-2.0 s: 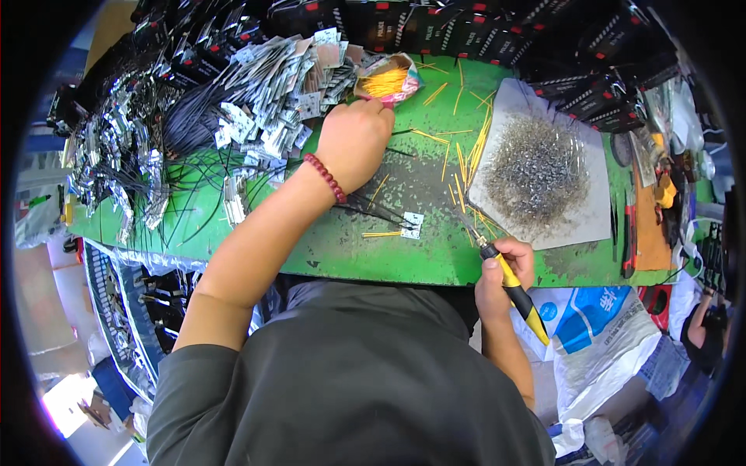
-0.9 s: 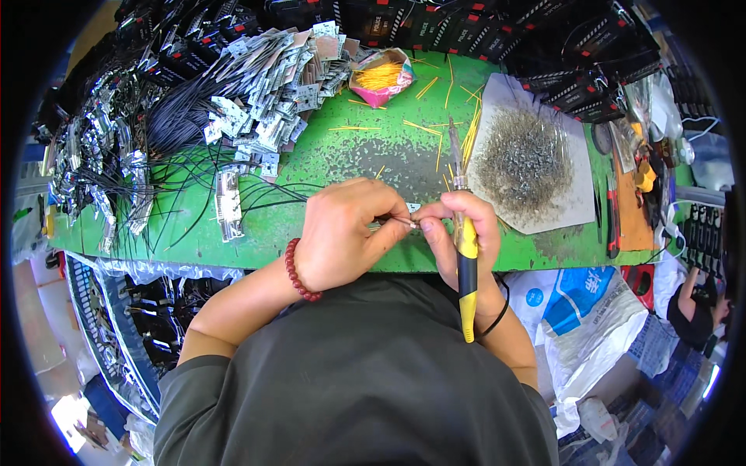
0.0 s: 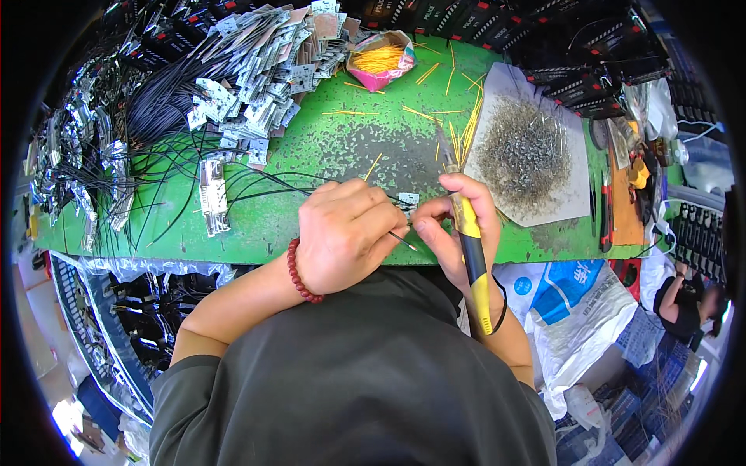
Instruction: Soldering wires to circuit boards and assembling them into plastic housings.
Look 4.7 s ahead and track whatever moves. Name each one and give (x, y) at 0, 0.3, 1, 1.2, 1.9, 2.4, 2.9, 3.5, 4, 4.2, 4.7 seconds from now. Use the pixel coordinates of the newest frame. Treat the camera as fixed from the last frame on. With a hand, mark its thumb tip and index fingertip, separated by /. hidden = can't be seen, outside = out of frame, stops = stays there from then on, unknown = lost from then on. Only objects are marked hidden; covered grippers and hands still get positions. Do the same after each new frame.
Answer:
yellow and black soldering iron: (466, 221) (460, 225) (406, 219) (423, 214) (578, 215) (584, 221) (499, 251) (485, 251) stops
thin black wires: (291, 186) (294, 185) (295, 173) (297, 173) (310, 165) (304, 168) (310, 168) (308, 168) (309, 167) (309, 167) (308, 161)
left hand: (396, 231)/(394, 229) (392, 236)/(387, 231) (380, 212)/(378, 207) (378, 208)/(378, 205) (386, 209)/(388, 206) (389, 209)/(390, 207) (393, 207)/(391, 207) (394, 209)/(394, 209) (395, 208)/(395, 208) (395, 209)/(394, 208) (394, 203)/(394, 198)
right hand: (418, 222)/(441, 183) (433, 217)/(425, 192) (391, 210)/(391, 179) (402, 214)/(409, 177) (567, 193)/(573, 189) (573, 202)/(577, 196) (477, 246)/(483, 232) (461, 246)/(471, 235) stops

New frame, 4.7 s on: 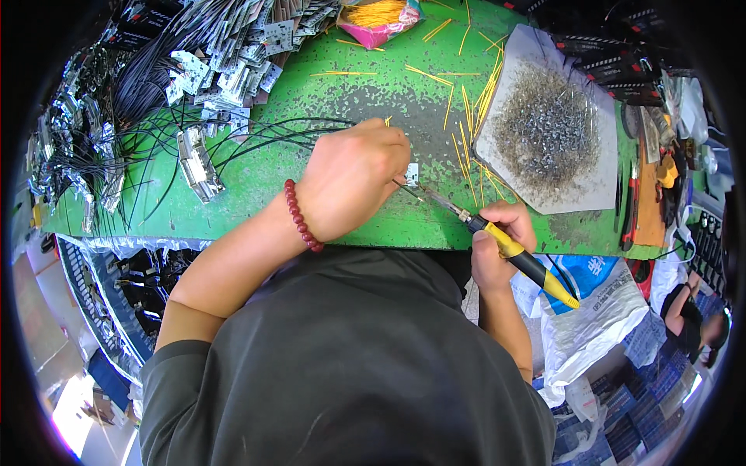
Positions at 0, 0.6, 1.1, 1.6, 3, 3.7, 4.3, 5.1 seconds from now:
yellow and black soldering iron: (500, 239) (498, 235) (497, 235) (472, 224) (469, 203) (512, 207) (605, 202) (508, 240)
right hand: (474, 229)/(485, 216) (469, 225)/(481, 212) (469, 226)/(483, 210) (429, 207)/(443, 174) (431, 183)/(447, 154) (486, 183)/(501, 150) (594, 173)/(599, 171) (484, 229)/(495, 214)

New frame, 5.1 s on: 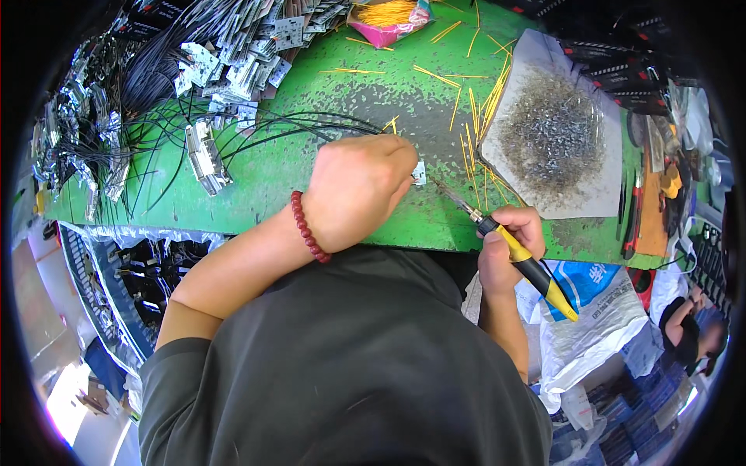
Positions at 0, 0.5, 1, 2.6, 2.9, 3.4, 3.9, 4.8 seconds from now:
yellow and black soldering iron: (511, 243) (505, 243) (505, 241) (504, 236) (509, 234) (503, 227) (510, 214) (590, 205)
thin black wires: (312, 123) (313, 124) (314, 124) (312, 124) (316, 123) (299, 136) (336, 136) (336, 136)
left hand: (400, 176)/(405, 164) (400, 176)/(405, 166) (400, 175)/(405, 165) (402, 177)/(403, 167) (406, 174)/(407, 166) (405, 191)/(408, 177) unknown
right hand: (487, 231)/(498, 216) (480, 229)/(491, 217) (475, 228)/(487, 216) (476, 222)/(487, 211) (487, 220)/(498, 208) (477, 200)/(484, 183) (489, 188)/(498, 168) (532, 177)/(566, 136)

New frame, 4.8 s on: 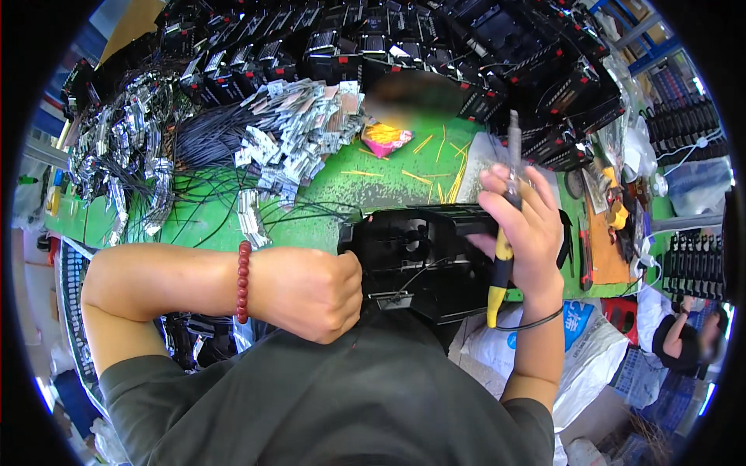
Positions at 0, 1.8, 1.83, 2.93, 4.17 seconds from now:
yellow and black soldering iron: (506, 233) (418, 271) (417, 268) (453, 263) (456, 268)
black plastic housing: (437, 262) (389, 175) stops
left hand: (333, 307)/(328, 295) (395, 234)/(395, 230) (395, 232)/(395, 229) (408, 251)/(404, 246) (406, 248)/(400, 248)
right hand: (473, 229)/(481, 199) (389, 267)/(410, 248) (390, 267)/(411, 246) (423, 253)/(439, 233) (430, 251)/(443, 236)

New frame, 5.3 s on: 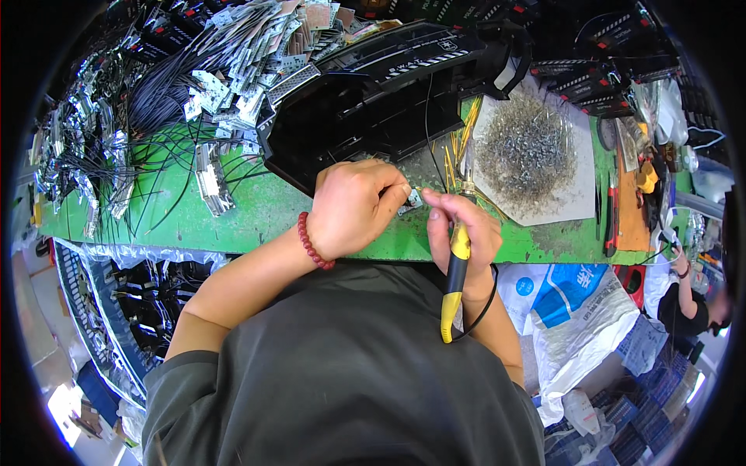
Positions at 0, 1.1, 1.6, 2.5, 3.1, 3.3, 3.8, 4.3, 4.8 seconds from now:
yellow and black soldering iron: (460, 240) (473, 222) (458, 211) (503, 229) (589, 227) (592, 229) (576, 241) (494, 256) (489, 252)
left hand: (401, 186)/(395, 189) (404, 199)/(396, 198) (401, 203)/(399, 195) (405, 197)/(404, 193) stops
right hand: (434, 205)/(439, 195) (435, 197)/(450, 177) (428, 199)/(431, 177) (480, 206)/(497, 181) (581, 205)/(584, 201) (584, 206)/(588, 203) (568, 223)/(572, 218) (474, 245)/(482, 234) (465, 240)/(476, 230)

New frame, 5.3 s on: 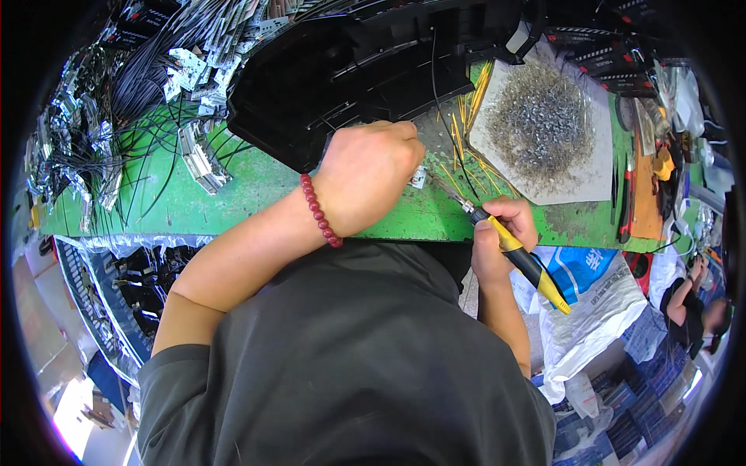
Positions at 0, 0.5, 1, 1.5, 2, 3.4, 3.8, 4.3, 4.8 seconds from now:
yellow and black soldering iron: (501, 234) (500, 235) (495, 235) (500, 235) (498, 242) (478, 217) (526, 240) (509, 235) (453, 216)
right hand: (476, 220)/(487, 209) (473, 218)/(486, 210) (468, 219)/(482, 208) (475, 222)/(489, 209) (471, 226)/(487, 211) (447, 184)/(453, 175) (517, 228)/(499, 191) (484, 217)/(499, 205) (426, 198)/(426, 177)

